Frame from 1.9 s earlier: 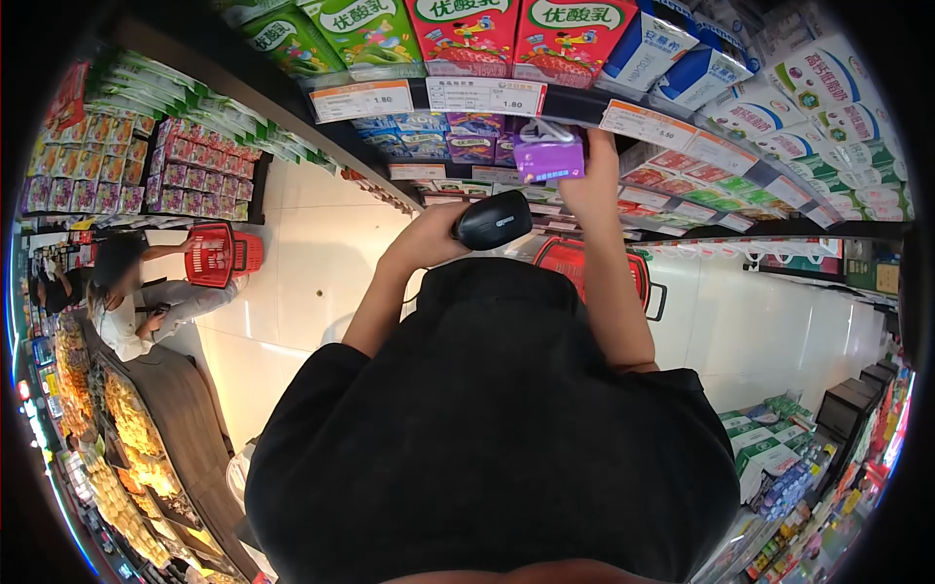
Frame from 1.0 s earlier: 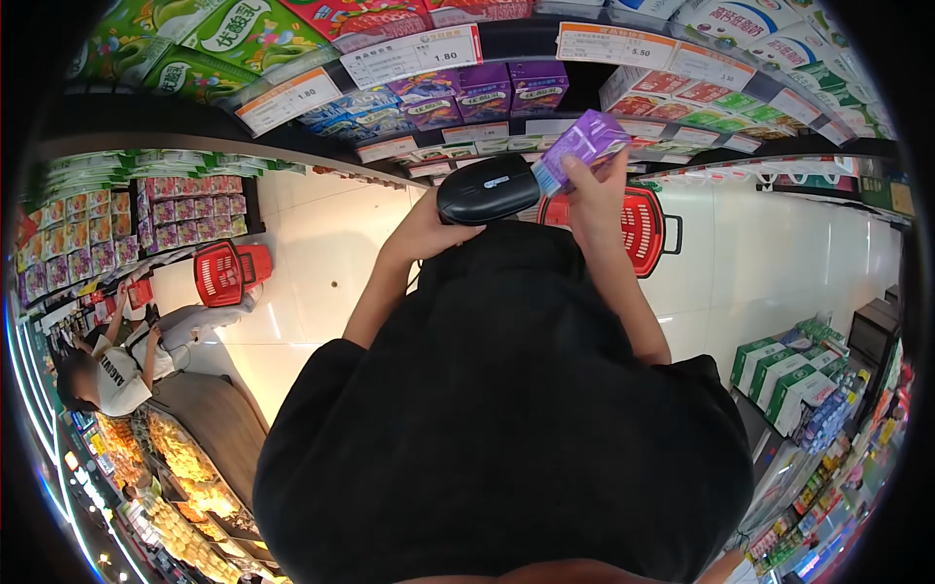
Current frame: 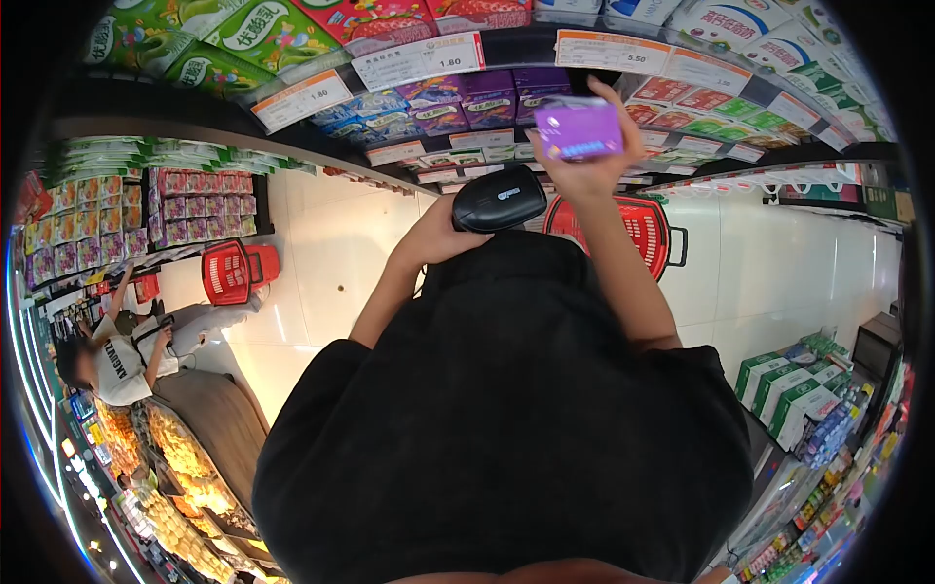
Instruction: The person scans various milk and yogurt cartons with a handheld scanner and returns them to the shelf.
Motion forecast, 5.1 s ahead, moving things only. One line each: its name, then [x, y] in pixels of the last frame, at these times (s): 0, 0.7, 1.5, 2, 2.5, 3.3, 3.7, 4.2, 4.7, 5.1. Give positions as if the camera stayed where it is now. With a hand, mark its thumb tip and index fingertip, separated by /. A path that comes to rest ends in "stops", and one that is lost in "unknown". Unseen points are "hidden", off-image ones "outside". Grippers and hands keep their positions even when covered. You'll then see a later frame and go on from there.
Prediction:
black handheld barcode scanner: [498, 200] [499, 210] [500, 205] [509, 199] [501, 197] [499, 198] [500, 195] [500, 194] [492, 190] [481, 181]
purple drink carton: [577, 130] [599, 89] [507, 82] [546, 81] stops
white and red milk carton: [647, 89] [647, 89] [647, 89] [647, 89] [656, 86] [656, 88] [655, 88] [649, 90] [610, 127] [600, 151]
left hand: [491, 238]/[498, 199] [486, 248]/[495, 210] [492, 242]/[498, 210] [497, 235]/[503, 205] [491, 234]/[499, 201] [489, 233]/[495, 204] [489, 232]/[496, 198] [489, 231]/[498, 196] [485, 229]/[490, 191] [480, 220]/[484, 185]
right hand: [527, 138]/[610, 104] [547, 86]/[621, 78] [494, 79]/[511, 60] [635, 89]/[698, 102] [622, 83]/[695, 95] [631, 74]/[693, 72] [633, 67]/[694, 69] [615, 80]/[682, 72] [606, 135]/[640, 111] [582, 157]/[622, 153]

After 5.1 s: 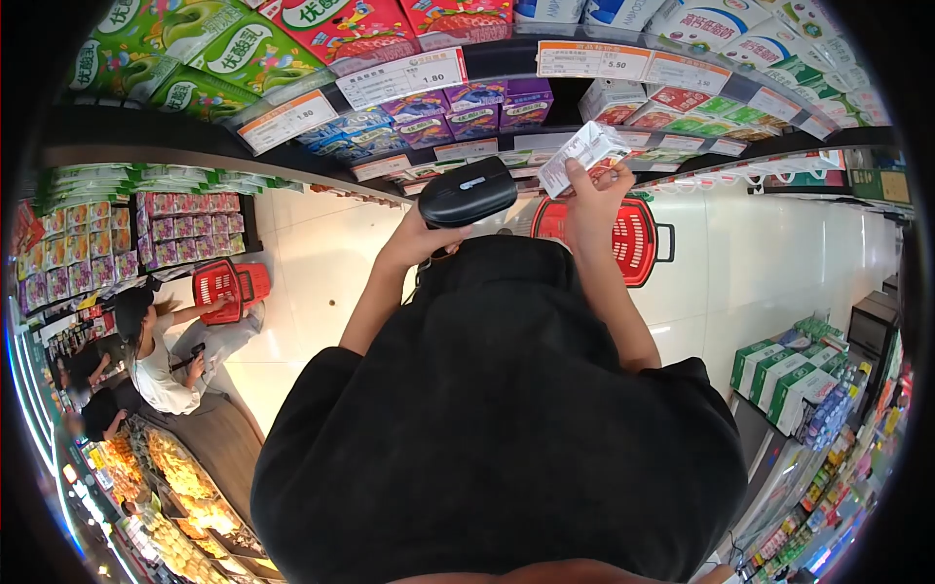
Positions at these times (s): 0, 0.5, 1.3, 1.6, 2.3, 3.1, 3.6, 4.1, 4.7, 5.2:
black handheld barcode scanner: [467, 193] [484, 202] [472, 202] [481, 203] [460, 180] [452, 183] [448, 188] [438, 190] [449, 183] [456, 181]
white and red milk carton: [583, 158] [582, 155] [570, 177] [572, 181] [572, 170] [607, 110] [640, 93] [637, 94] [625, 91] [625, 91]
left hand: [468, 232]/[470, 196] [480, 242]/[481, 201] [472, 243]/[481, 206] [476, 242]/[484, 200] [468, 217]/[476, 189] [461, 221]/[466, 199] [457, 225]/[460, 201] [450, 226]/[452, 203] [457, 220]/[460, 200] [463, 217]/[463, 199]
right hand: [566, 164]/[605, 157] [563, 165]/[609, 153] [603, 189]/[582, 147] [607, 196]/[586, 147] [607, 152]/[565, 128] [579, 130]/[636, 95] [609, 68]/[673, 77] [612, 66]/[669, 77] [644, 98]/[693, 100] [684, 105]/[712, 98]

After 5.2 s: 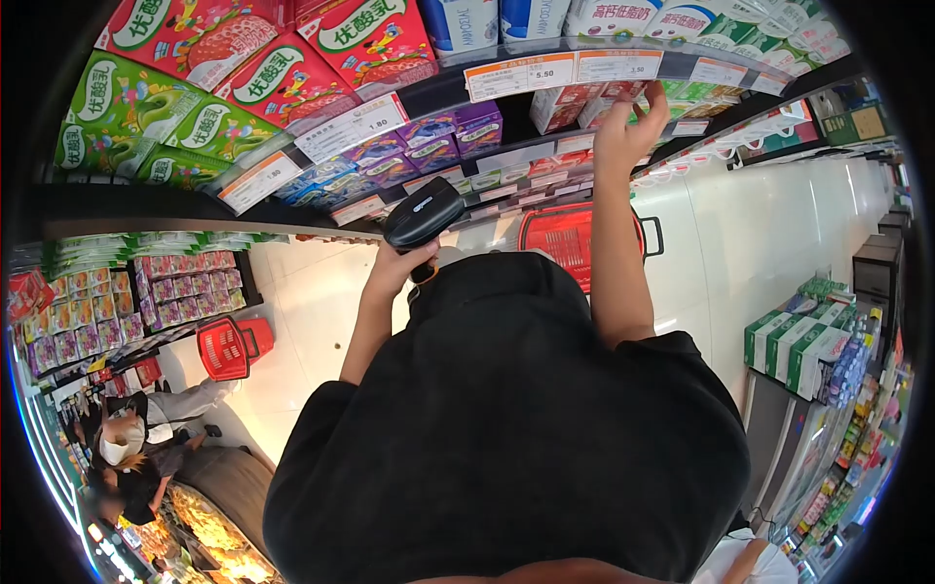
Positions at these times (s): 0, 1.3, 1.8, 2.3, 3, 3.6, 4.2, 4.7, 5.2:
black handheld barcode scanner: [424, 213] hidden [427, 214] [443, 215] [438, 230] [442, 224] [603, 181] [679, 247] [682, 252]
right hand: [626, 96]/[653, 82] [573, 132]/[586, 121] [573, 119]/[545, 95] [579, 88]/[564, 60] [585, 90]/[565, 60] [547, 136]/[536, 132] [557, 194]/[564, 168] [648, 238]/[652, 225] [656, 239]/[658, 229]

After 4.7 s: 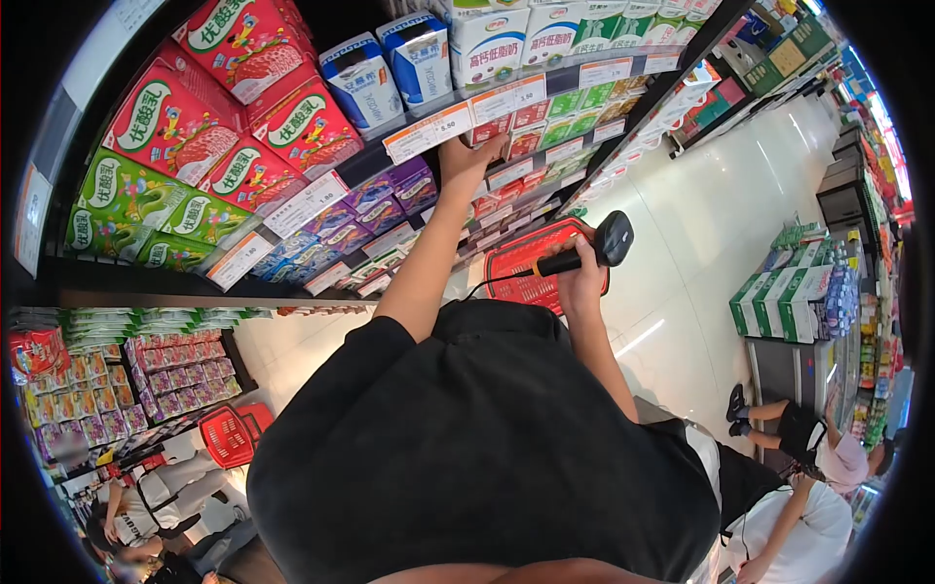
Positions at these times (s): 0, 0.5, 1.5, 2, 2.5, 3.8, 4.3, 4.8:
black handheld barcode scanner: [612, 239] [618, 243] [422, 245] [338, 316] [308, 344] [368, 336] [360, 333] [330, 335]
blue and white yogurt carton: [362, 85] [362, 85] [362, 85] [376, 77] [453, 226] [437, 213] [359, 64] [340, 93]
left hand: [510, 141]/[472, 112] [505, 142]/[477, 113] [443, 289]/[442, 264] [341, 359]/[367, 321] [320, 389]/[333, 344] [375, 380]/[362, 319] [371, 377]/[357, 319] [345, 371]/[348, 333]
right hand: [580, 240]/[583, 228] [590, 239]/[591, 231] [462, 246]/[448, 225] [356, 109]/[332, 45] [447, 187]/[390, 202] [396, 239]/[419, 169] [327, 73]/outside [333, 98]/[318, 58]

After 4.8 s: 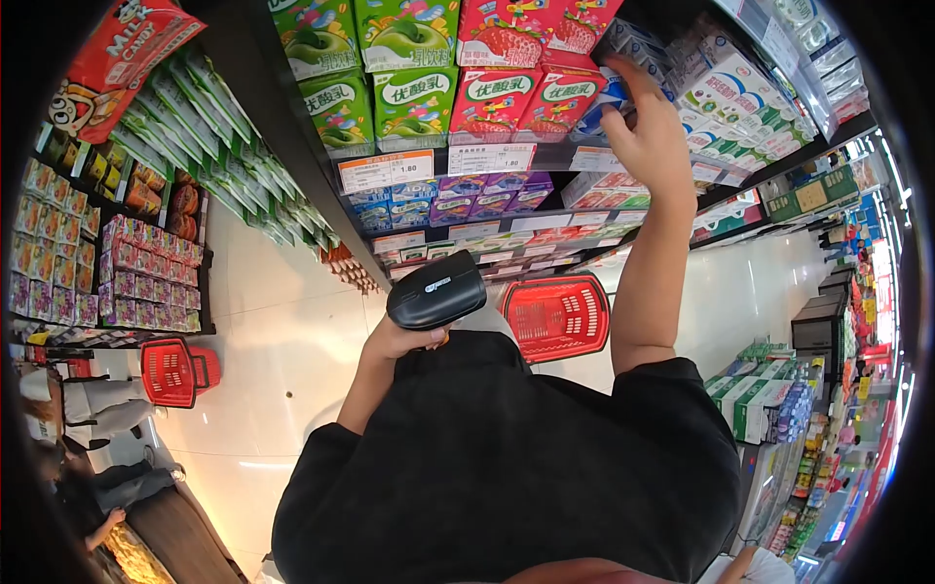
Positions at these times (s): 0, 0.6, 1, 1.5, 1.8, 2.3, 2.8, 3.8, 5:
black handheld barcode scanner: [435, 292] [439, 288] [428, 278] [426, 280] [429, 279] [430, 276] [441, 288] hidden [456, 294]
purple drink carton: [538, 181] [538, 181] [538, 181] [524, 181] [534, 191] [529, 269] [537, 220] [533, 228] [531, 181]
left hand: [443, 334]/[452, 298] [443, 333]/[457, 294] [435, 324]/[447, 284] [434, 326]/[445, 287] [435, 323]/[446, 287] [436, 318]/[446, 281] [445, 328]/[437, 278] unknown
right hand: [611, 101]/[613, 66] [630, 105]/[616, 61] [541, 202]/[541, 179] [513, 191]/[518, 171] [532, 210]/[532, 198] [558, 264]/[506, 230] [519, 228]/[551, 200] [511, 240]/[544, 207] [512, 169]/[563, 147]

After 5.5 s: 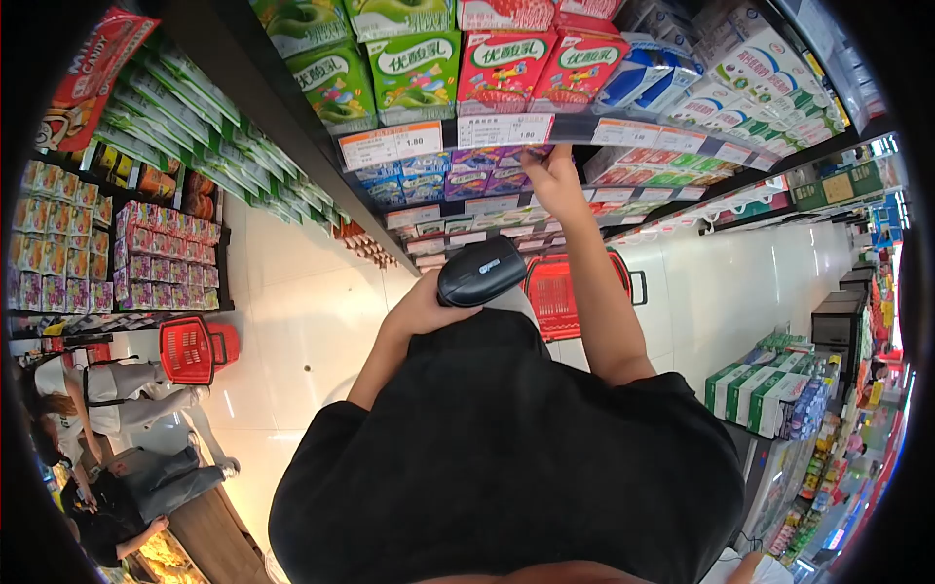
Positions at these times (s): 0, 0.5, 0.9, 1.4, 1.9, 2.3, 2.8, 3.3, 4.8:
black handheld barcode scanner: [481, 272] [467, 265] [459, 265] [465, 264] [465, 263] [462, 261] [452, 261] [452, 259] [464, 268]
blue and white yogurt carton: [631, 76] [631, 76] [631, 76] [631, 76] [631, 76] [631, 76] [630, 77] [634, 87] [549, 218]
left hand: [479, 310]/[479, 276] [469, 308]/[468, 264] [465, 308]/[462, 266] [471, 305]/[469, 266] [472, 304]/[469, 261] [468, 304]/[465, 263] [459, 303]/[453, 257] [459, 299]/[455, 253] [465, 306]/[463, 262]
right hand: [525, 154]/[541, 119] [625, 109]/[623, 86] [588, 75]/[603, 64] [587, 75]/[615, 39] [600, 74]/[619, 51] [607, 81]/[630, 33] [612, 91]/[636, 33] [618, 95]/[651, 57] [531, 211]/[566, 184]

